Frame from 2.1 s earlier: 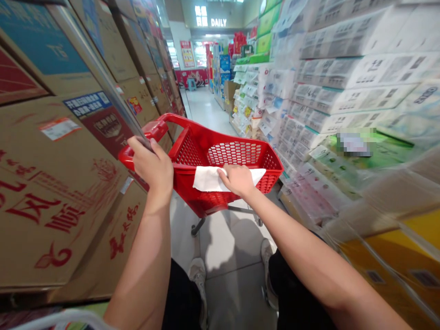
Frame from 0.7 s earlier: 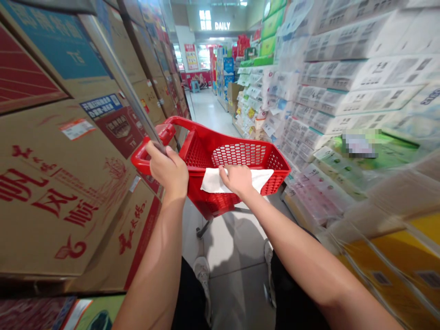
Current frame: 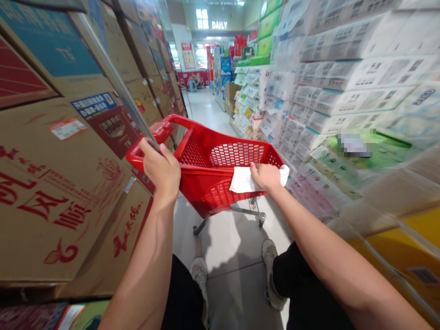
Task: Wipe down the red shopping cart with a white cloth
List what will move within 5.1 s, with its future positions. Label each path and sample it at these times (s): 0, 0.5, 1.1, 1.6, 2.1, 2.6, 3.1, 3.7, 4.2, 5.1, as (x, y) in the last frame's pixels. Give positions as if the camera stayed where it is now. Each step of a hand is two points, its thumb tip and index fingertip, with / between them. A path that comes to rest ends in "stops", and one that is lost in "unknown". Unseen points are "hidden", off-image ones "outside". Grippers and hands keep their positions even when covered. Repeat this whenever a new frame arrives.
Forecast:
white cloth: (258, 179) (212, 180) (252, 178) (215, 181) (248, 180) (220, 182) (236, 182) (211, 177) (214, 178) (253, 182)
left hand: (163, 149)/(154, 140) (164, 150)/(155, 138) (165, 150)/(156, 140) (161, 151)/(151, 139) (162, 150)/(150, 139) (161, 149)/(146, 138) (162, 149)/(151, 138) (167, 153)/(160, 143) (178, 154)/(170, 141) (167, 156)/(155, 140)
right hand: (251, 164)/(255, 172) (190, 177)/(197, 165) (240, 164)/(243, 171) (198, 173)/(206, 173) (238, 167)/(239, 172) (206, 174)/(213, 174) (223, 174)/(229, 174) (195, 170)/(199, 170) (198, 170)/(198, 168) (237, 175)/(237, 173)

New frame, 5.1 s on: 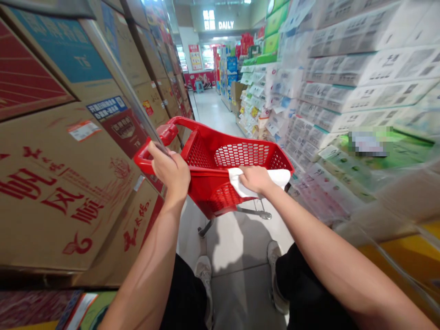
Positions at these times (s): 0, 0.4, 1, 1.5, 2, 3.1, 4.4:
white cloth: (257, 182) (234, 183) (239, 185) (250, 183) (220, 184) (224, 184) (251, 182)
right hand: (241, 175)/(241, 173) (214, 178)/(220, 173) (220, 174)/(227, 175) (234, 172)/(243, 178) (199, 178)/(205, 172) (204, 178)/(213, 175) (236, 171)/(243, 176)

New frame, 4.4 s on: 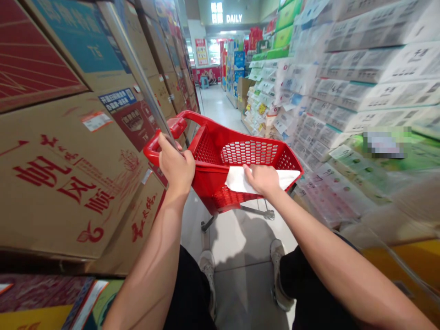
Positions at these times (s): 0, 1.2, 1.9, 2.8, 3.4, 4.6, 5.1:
white cloth: (261, 180) (264, 179) (270, 177) (261, 175) (273, 176) (251, 178) (266, 180)
left hand: (183, 156)/(170, 134) (187, 156)/(171, 133) (191, 155)/(175, 132) (201, 155)/(179, 130) (194, 154)/(179, 131) (193, 155)/(168, 132) (185, 152)/(165, 132)
right hand: (246, 168)/(252, 173) (248, 170)/(248, 171) (254, 168)/(256, 164) (239, 176)/(248, 159) (257, 172)/(263, 165) (232, 171)/(239, 170) (250, 174)/(256, 173)

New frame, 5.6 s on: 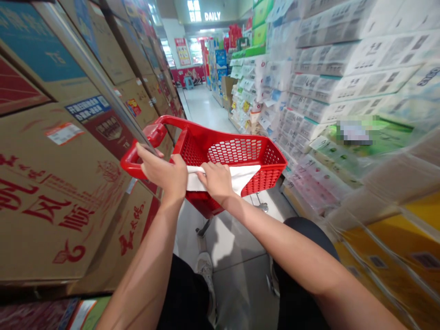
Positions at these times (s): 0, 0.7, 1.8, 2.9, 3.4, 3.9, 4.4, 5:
white cloth: (219, 179) (256, 174) (237, 179) (227, 180) (253, 176) (233, 181) (232, 179) (220, 180)
left hand: (171, 161)/(139, 141) (161, 158)/(134, 139) (166, 160)/(137, 141) (172, 161)/(140, 143) (169, 160)/(143, 139) (170, 163)/(138, 143) (163, 162)/(135, 141) (172, 163)/(138, 142)
right hand: (197, 172)/(204, 172) (242, 172)/(247, 170) (218, 173)/(221, 172) (205, 176)/(212, 173) (236, 171)/(242, 170) (212, 176)/(217, 172) (212, 178)/(218, 172) (195, 175)/(203, 172)

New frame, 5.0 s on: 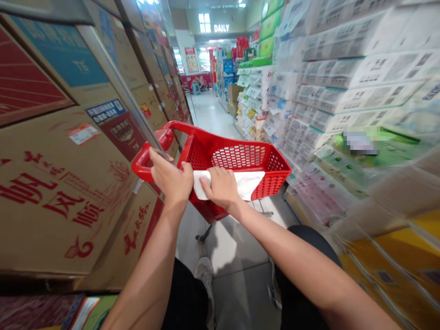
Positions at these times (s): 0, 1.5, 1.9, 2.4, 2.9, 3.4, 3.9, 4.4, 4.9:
white cloth: (226, 184) (249, 183) (251, 182) (232, 185) (254, 180) (241, 183) (260, 177) (232, 180) (246, 169)
left hand: (182, 166)/(153, 145) (179, 159)/(155, 140) (183, 160)/(156, 142) (171, 159)/(150, 142) (183, 157)/(153, 142) (177, 163)/(151, 140) (182, 161)/(157, 139) (184, 164)/(164, 142) (213, 171)/(201, 146)
right hand: (203, 178)/(210, 176) (230, 177)/(237, 177) (232, 176)/(240, 177) (215, 180)/(221, 177) (236, 176)/(239, 176) (224, 177)/(228, 176) (244, 174)/(248, 173) (213, 174)/(220, 173) (233, 165)/(236, 161)

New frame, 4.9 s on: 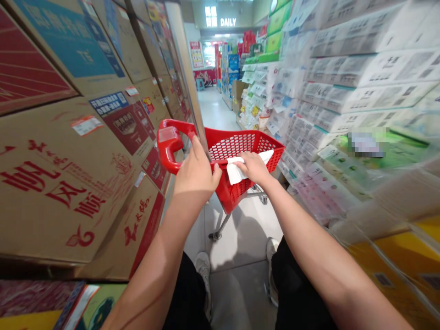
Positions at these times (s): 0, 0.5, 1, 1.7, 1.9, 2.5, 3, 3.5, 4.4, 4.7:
red shopping cart: (224, 162) (219, 160) (210, 160) (207, 158) (209, 158) (216, 156) (220, 157) (235, 157) stops
white cloth: (247, 167) (250, 156) (251, 155) (255, 152) (257, 170) (257, 159) (269, 160) (281, 161) (279, 163) (277, 161)
left hand: (214, 167)/(203, 141) (195, 163)/(196, 151) (204, 171)/(203, 157) (232, 168)/(231, 151) (242, 164)/(243, 149) (189, 150)/(185, 139) (210, 159)/(202, 147) (222, 159)/(219, 149) (212, 152)/(211, 158) (219, 153)/(217, 159)
right hand: (235, 162)/(238, 158) (243, 156)/(241, 147) unknown

